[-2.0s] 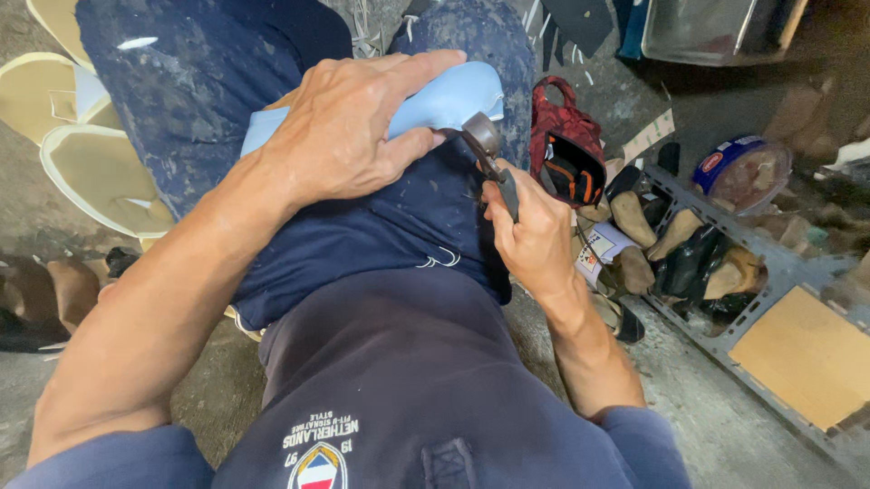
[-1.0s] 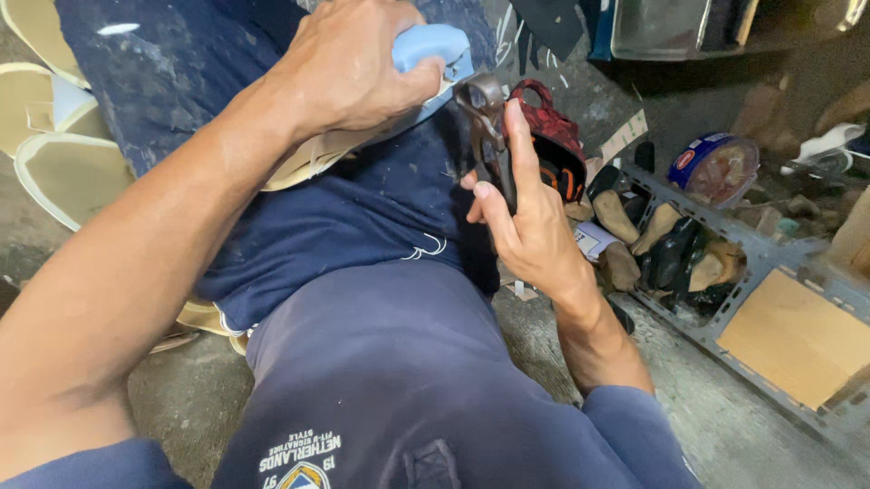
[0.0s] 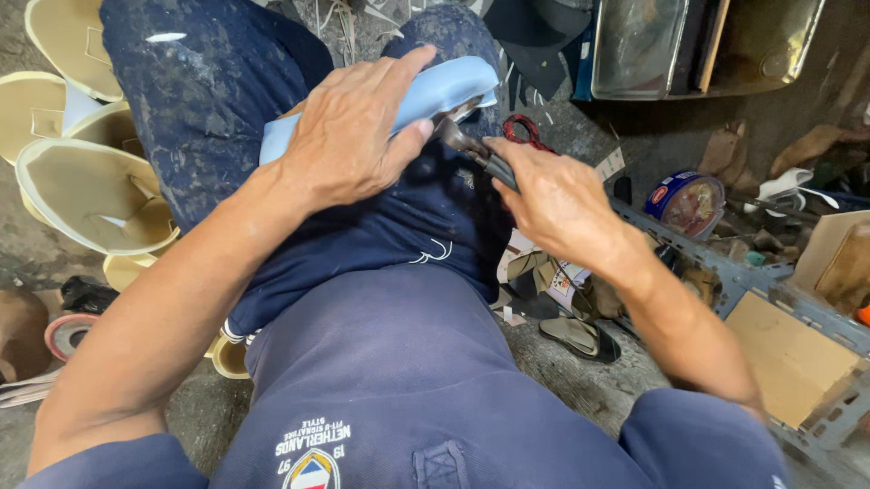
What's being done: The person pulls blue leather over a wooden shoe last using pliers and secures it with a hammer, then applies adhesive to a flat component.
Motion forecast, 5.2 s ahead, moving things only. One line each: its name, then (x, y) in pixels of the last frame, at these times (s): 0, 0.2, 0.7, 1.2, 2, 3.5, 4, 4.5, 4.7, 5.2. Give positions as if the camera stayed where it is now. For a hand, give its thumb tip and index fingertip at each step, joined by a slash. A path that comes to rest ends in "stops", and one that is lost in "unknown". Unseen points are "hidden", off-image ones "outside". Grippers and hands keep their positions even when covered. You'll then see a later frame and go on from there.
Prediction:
light blue leather shoe on wooden last: (387, 115) (389, 125) (395, 115) (390, 134) (403, 118) (407, 133) (387, 131) (393, 129) (381, 127) (374, 133)
metal lasting pliers: (487, 158) (506, 150) (499, 138) (494, 169) (498, 162) (502, 168) (445, 252) stops
wooden-handled cobbler's hammer: hidden hidden hidden hidden hidden hidden hidden hidden (591, 69) (511, 109)
left hand: (425, 130)/(432, 60) (429, 133)/(436, 75) (425, 118)/(431, 67) (440, 143)/(440, 86) (436, 125)/(440, 74) (459, 135)/(454, 93) (467, 121)/(442, 96) (452, 83)/(442, 61) (430, 122)/(456, 57) (423, 123)/(445, 59)
right hand: (499, 181)/(491, 140) (519, 175)/(529, 164) (514, 161)/(524, 132) (507, 179)/(515, 172) (505, 180)/(497, 153) (496, 186)/(514, 193) (528, 100)/(527, 105) unknown

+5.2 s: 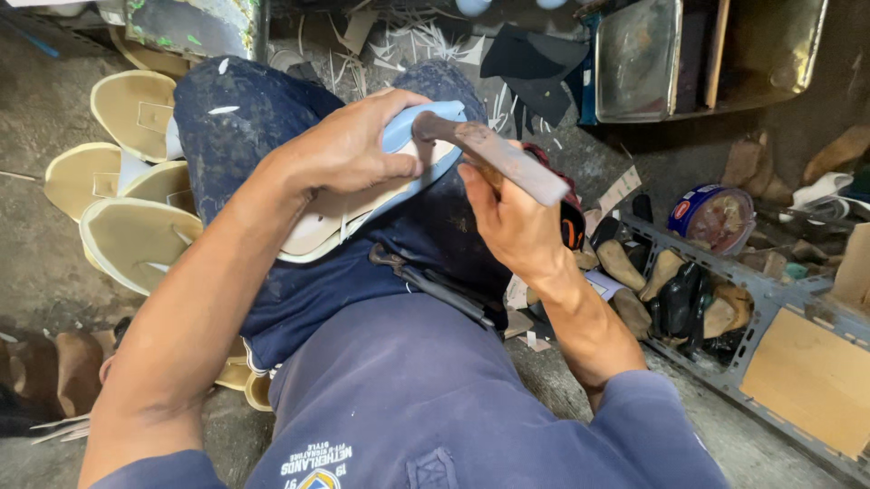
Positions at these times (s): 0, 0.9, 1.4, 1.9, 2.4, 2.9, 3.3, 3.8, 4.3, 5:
light blue leather shoe on wooden last: (374, 183) (385, 172) (381, 184) (390, 205) (394, 166) (394, 166) (396, 164) (406, 162) (400, 170) (382, 174)
wooden-handled cobbler's hammer: (492, 156) (558, 187) (556, 215) (617, 177) (584, 190) (523, 118) (487, 137) (503, 218) (535, 170) hidden
left hand: (416, 172)/(434, 113) (447, 202)/(410, 143) (438, 201)/(426, 135) (436, 249)/(410, 154) (375, 208)/(356, 179) (381, 211)/(361, 179) (384, 206)/(362, 174) (379, 199)/(362, 167) (386, 201)/(364, 170) (388, 231)/(377, 198)
right hand: (470, 174)/(478, 146) (533, 209)/(530, 196) (511, 222)/(516, 195) (577, 186)/(566, 188) (553, 198)/(544, 199) (488, 144)/(494, 144) (466, 163)/(482, 158) (480, 233)/(486, 206) (503, 177)/(512, 156) outside

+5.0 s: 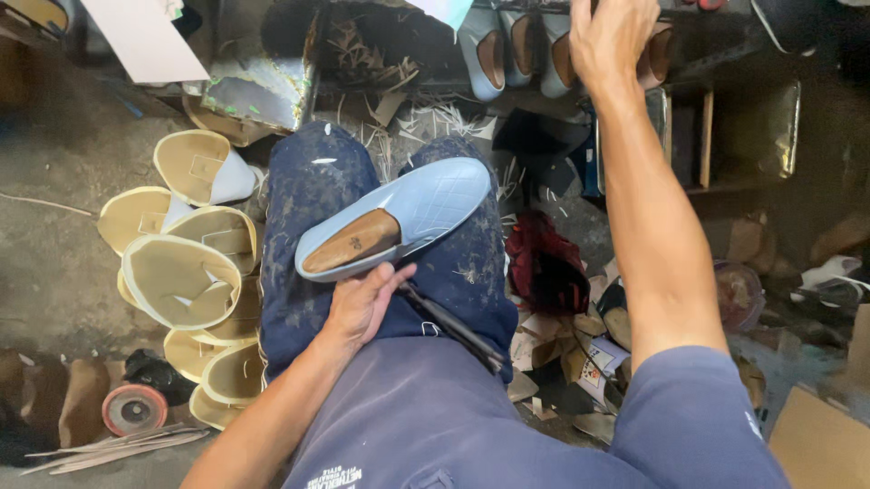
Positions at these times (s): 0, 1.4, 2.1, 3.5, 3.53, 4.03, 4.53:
light blue leather shoe on wooden last: (397, 217) (373, 215) (400, 219) (400, 209) (399, 208) (401, 215) outside
metal lasting pliers: (449, 326) (504, 271) (514, 218) (510, 159) (506, 168) (472, 328) (512, 118)
left hand: (398, 268)/(390, 239) (328, 194)/(395, 175) (355, 238)/(338, 200) (414, 150)/(405, 143) (414, 146)/(407, 145) (401, 205)/(385, 150) outside
right hand: (567, 16)/outside (501, 269)/(483, 265) (472, 240)/(477, 226) (467, 186)/(468, 189) (466, 196)/(466, 201) (476, 345)/(485, 315) (505, 151)/(523, 95)

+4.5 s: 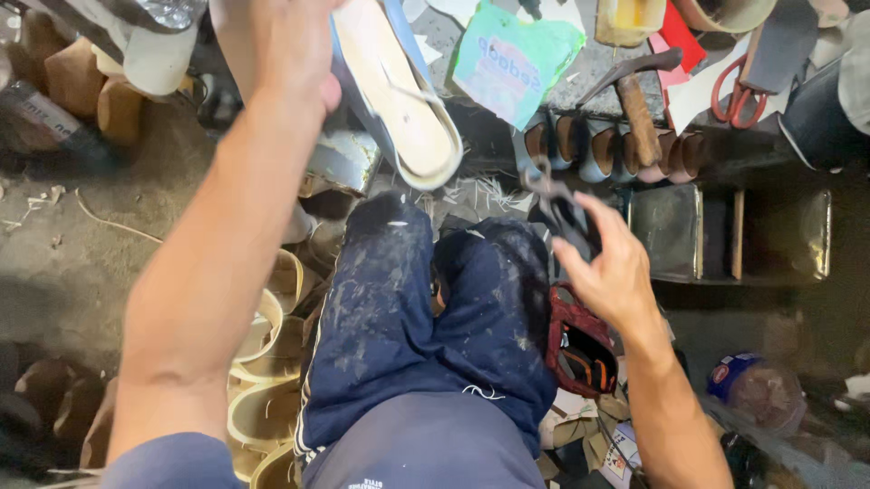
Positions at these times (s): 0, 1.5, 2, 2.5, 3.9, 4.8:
light blue leather shoe on wooden last: (391, 88) outside stops
metal lasting pliers: (564, 215) hidden hidden hidden (537, 44) (537, 44)
glue-stained square metal tin: (340, 156) (349, 161) (292, 266) (400, 285) (418, 241) (431, 262)
white half-moon stiffener piece: hidden hidden (557, 54) (472, 279) (477, 273) (477, 273)
small tub of yellow glue: (629, 19) (629, 19) (629, 19) (629, 19) (629, 19) outside
left hand: (361, 37)/(347, 15) (334, 166)/(319, 177) (254, 312)/(254, 301) (361, 351)/(340, 315) (438, 309)/(386, 250) (450, 312)/(407, 251)

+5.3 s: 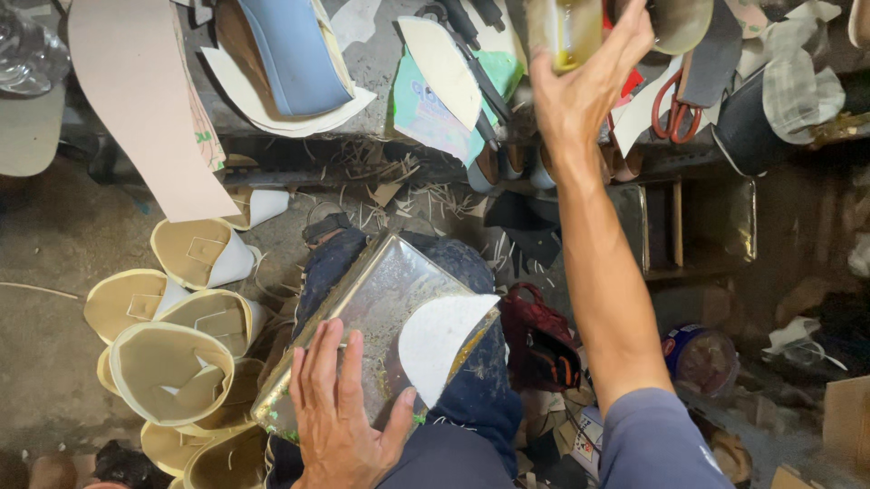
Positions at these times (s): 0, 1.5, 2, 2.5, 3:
small tub of yellow glue: (568, 30) hidden hidden hidden (421, 90)
left hand: (408, 392)/(356, 338) (427, 400)/(414, 355) (419, 406)/(413, 352) (407, 410)/(387, 347) (411, 410)/(384, 337)
right hand: (544, 53)/outside (467, 370)/(473, 308) (452, 408)/(435, 357) (442, 425)/(416, 376) (424, 159)/(423, 79)

